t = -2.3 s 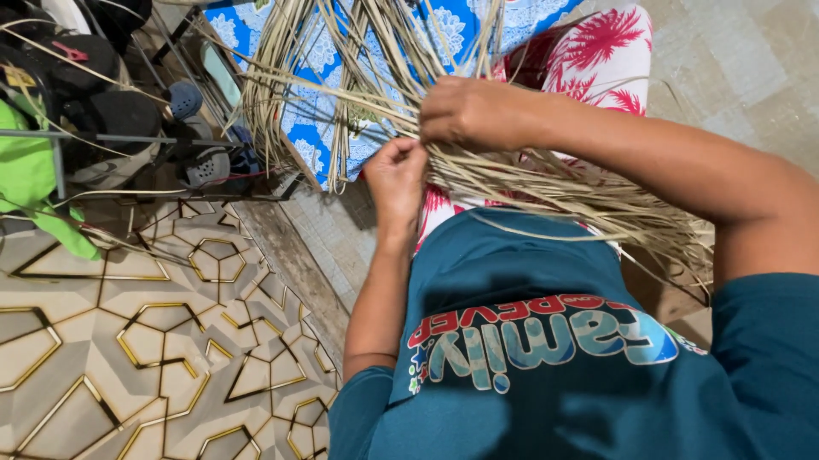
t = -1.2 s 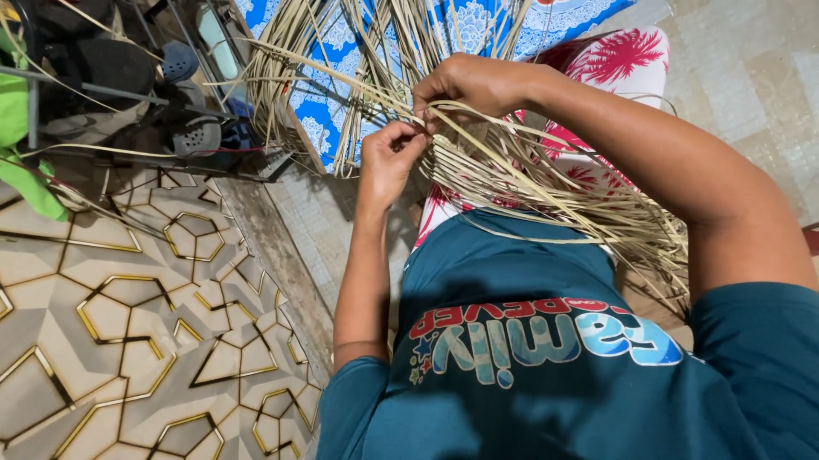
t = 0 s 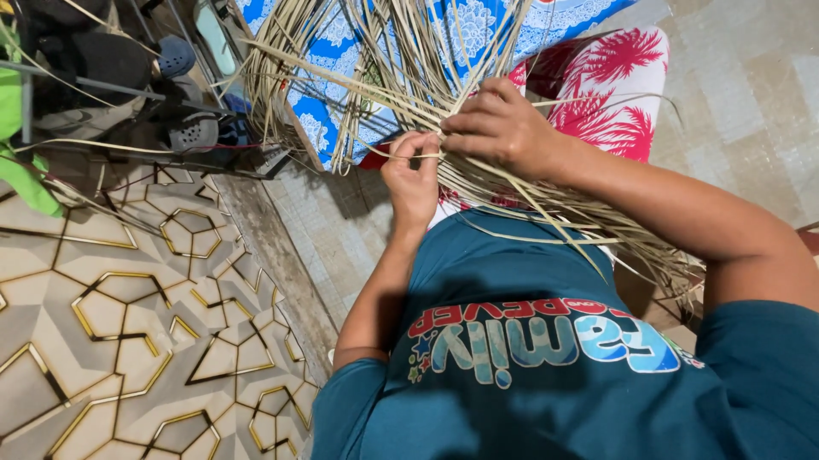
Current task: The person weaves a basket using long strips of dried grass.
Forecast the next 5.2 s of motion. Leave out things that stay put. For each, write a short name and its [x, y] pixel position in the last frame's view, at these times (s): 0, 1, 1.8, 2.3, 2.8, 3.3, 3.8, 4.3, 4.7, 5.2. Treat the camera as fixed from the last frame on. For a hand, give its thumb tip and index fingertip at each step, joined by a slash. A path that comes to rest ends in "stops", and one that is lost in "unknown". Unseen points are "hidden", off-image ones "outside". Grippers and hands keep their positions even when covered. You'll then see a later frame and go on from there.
partly woven grass basket with long loose strips: [461, 143] [465, 139] [471, 139] [472, 137] [472, 141] [469, 137] [473, 130] [463, 130] [477, 132] [477, 132]
left hand: [433, 140]/[438, 137] [437, 140]/[440, 134] [441, 147]/[446, 148] [446, 144]/[452, 137] [446, 134]/[452, 131] [439, 133]/[449, 132] [463, 123]/[447, 112] [417, 105]/[428, 96] [324, 32]/[332, 33] [236, 32]/[290, 42]
right hand: [446, 144]/[437, 136] [437, 123]/[438, 128] [439, 137]/[438, 128] [447, 121]/[436, 121] [470, 131]/[459, 127] [452, 122]/[460, 116] [468, 191]/[480, 180] [587, 249]/[590, 250] [696, 290]/[669, 307] [659, 257]/[653, 269]

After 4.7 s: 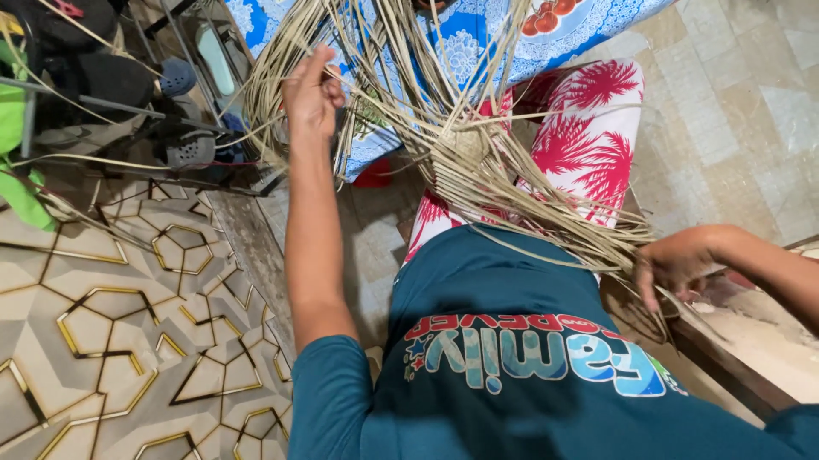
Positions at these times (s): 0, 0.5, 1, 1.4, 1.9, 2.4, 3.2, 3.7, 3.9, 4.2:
partly woven grass basket with long loose strips: [466, 144] [466, 144] [475, 137] [480, 142] [480, 141] [493, 129] [482, 124] stops
left hand: [326, 49]/[333, 50] [244, 44]/[293, 57] [449, 122]/[439, 151] [453, 115]/[448, 151] [456, 128]/[454, 143] [467, 123]/[459, 143] [327, 181]/[329, 172] [355, 174]/[354, 169] stops
right hand: [680, 297]/[655, 314] [642, 263]/[637, 274] [469, 124]/[463, 109] [468, 132]/[490, 141] [475, 158]/[481, 157] [484, 156]/[484, 148] [520, 114]/[519, 115] [403, 209]/[385, 196] [396, 186]/[355, 170] [365, 165]/[351, 154]

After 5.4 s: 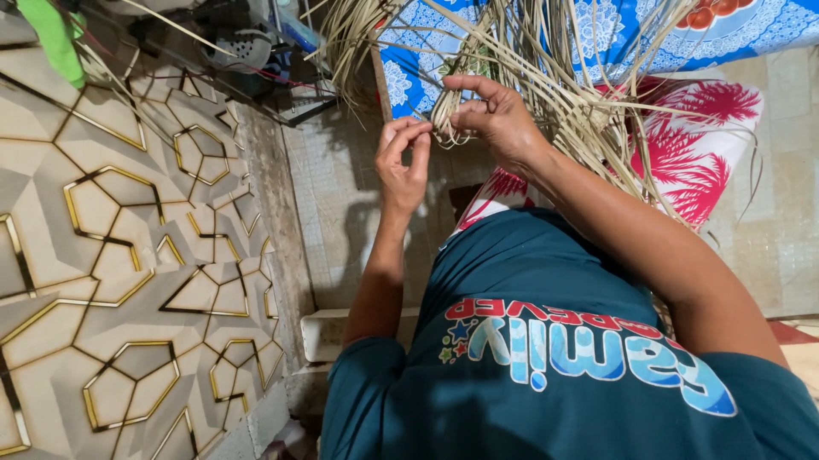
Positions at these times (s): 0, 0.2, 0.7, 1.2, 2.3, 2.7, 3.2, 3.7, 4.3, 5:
small folded bundle of dried grass strips: [454, 97] [453, 100] [451, 104] [454, 99] [433, 103] [445, 107] stops
single thin dried grass strip: hidden hidden hidden hidden hidden [471, 139] [499, 146] [502, 197] [542, 190] [594, 203]
left hand: [423, 135]/[430, 125] [428, 131]/[429, 124] [429, 132]/[430, 124] [431, 132]/[432, 124] outside [498, 174]/[503, 181] [544, 202]/[550, 192] [371, 85]/[379, 79] [316, 106]/[331, 97] [555, 221]/[565, 214]
right hand: [451, 118]/[444, 81] [451, 121]/[443, 84] [448, 128]/[441, 93] [450, 132]/[440, 94] [477, 95]/[442, 42] [505, 180]/[492, 156] [564, 211]/[555, 202] [585, 269]/[581, 267] [600, 226]/[599, 218] [652, 168]/[646, 165]

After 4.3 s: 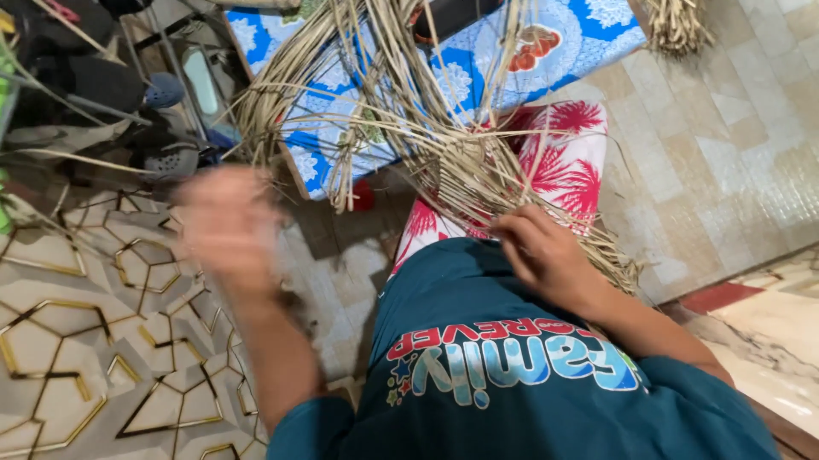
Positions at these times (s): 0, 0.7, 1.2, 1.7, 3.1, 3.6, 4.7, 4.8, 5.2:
partly woven grass basket with long loose strips: [468, 153] [468, 153] [468, 153] [466, 160] [462, 170] [457, 171] [454, 172] stops
single thin dried grass strip: [442, 217] [489, 218] [530, 158] hidden hidden hidden hidden hidden hidden
left hand: [229, 194]/[240, 185] [460, 240]/[465, 232] [414, 218]/[415, 209] [433, 171]/[433, 166] [431, 175]/[438, 176] [428, 176]/[434, 178] [429, 176]/[425, 171] [428, 176]/[429, 172] [424, 178]/[431, 176]
right hand: [497, 235]/[492, 228] [527, 178]/[520, 177] [749, 17]/[732, 56] [467, 161]/[477, 161] [456, 159]/[455, 154] [441, 172]/[433, 168] [427, 166]/[427, 170] stops

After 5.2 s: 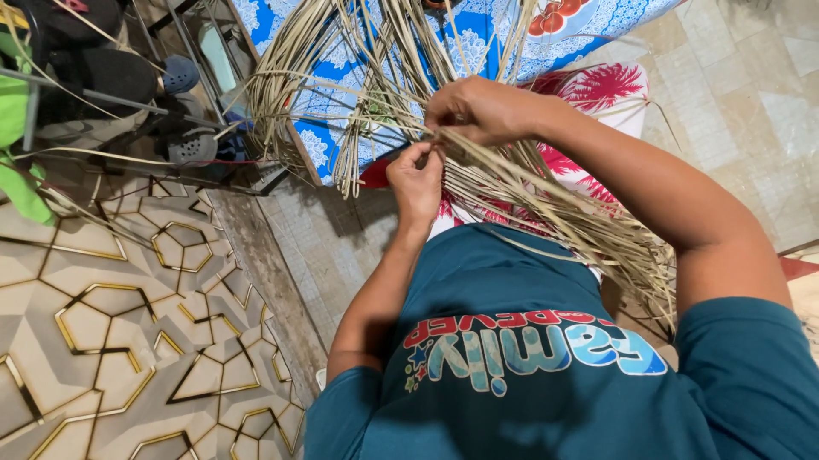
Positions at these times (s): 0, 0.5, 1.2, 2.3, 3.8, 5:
partly woven grass basket with long loose strips: [468, 146] [472, 149] [473, 148] [468, 144] [478, 151] [493, 149]
left hand: [440, 147]/[447, 145] [439, 150]/[443, 144] [448, 154]/[447, 152] [448, 126]/[446, 154] [442, 134]/[442, 159] [457, 141]/[458, 161]
right hand: [439, 137]/[441, 139] [451, 154]/[448, 149] [454, 134]/[448, 141] [470, 175]/[486, 170] [543, 220]/[548, 209] [756, 176]/[746, 203]

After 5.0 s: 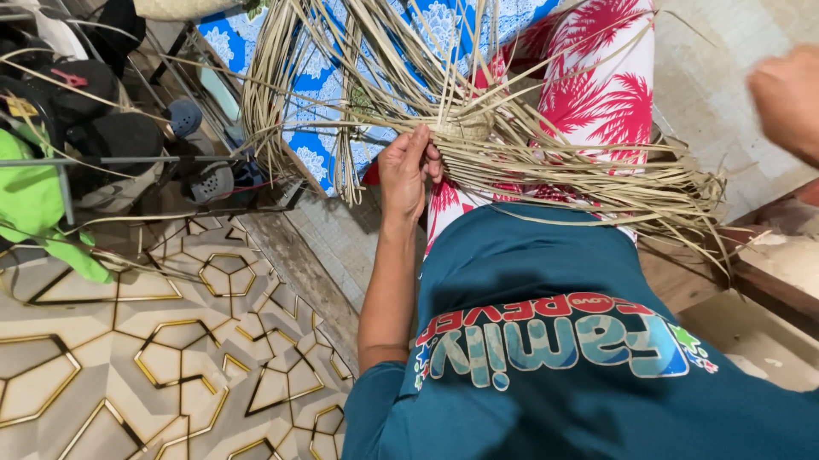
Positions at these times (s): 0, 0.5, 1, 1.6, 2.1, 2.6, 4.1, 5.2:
partly woven grass basket with long loose strips: [461, 130] [463, 137] [474, 135] [474, 135] [472, 137] [445, 145] [436, 146] [436, 155]
left hand: [424, 129]/[431, 149] [430, 132]/[441, 154] [446, 143]/[454, 146] [446, 143]/[454, 146] [447, 141]/[449, 139] [413, 148]/[416, 153] [402, 138]/[408, 158] [398, 132]/[404, 159]
right hand: [786, 82]/[778, 116] [480, 156]/[490, 144] [484, 134]/[489, 133] [486, 137]/[489, 137] [483, 148]/[484, 148] [437, 162]/[436, 162] [454, 178]/[462, 183] [446, 232]/[417, 210]

